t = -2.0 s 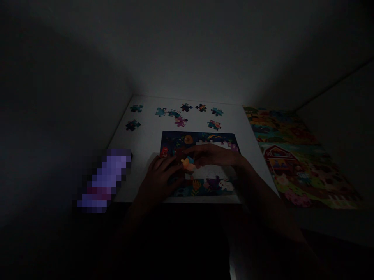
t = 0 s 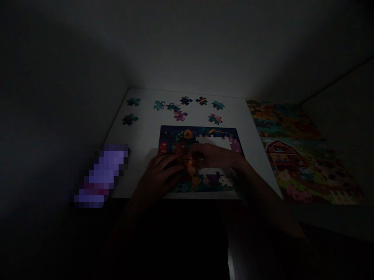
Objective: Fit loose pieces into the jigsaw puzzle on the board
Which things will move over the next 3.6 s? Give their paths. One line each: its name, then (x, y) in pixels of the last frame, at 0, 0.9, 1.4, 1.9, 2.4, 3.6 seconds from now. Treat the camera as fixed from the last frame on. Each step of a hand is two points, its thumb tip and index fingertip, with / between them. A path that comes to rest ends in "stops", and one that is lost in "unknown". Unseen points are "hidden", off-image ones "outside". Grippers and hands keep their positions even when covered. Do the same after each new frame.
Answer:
left hand: (178, 173)/(185, 167) (176, 175)/(187, 173) (176, 175)/(186, 173) (177, 175)/(186, 172) (177, 175)/(186, 172) (184, 168)/(189, 161)
right hand: (195, 166)/(189, 163) (193, 166)/(185, 165) (193, 165)/(187, 168) (192, 155)/(190, 155) stops

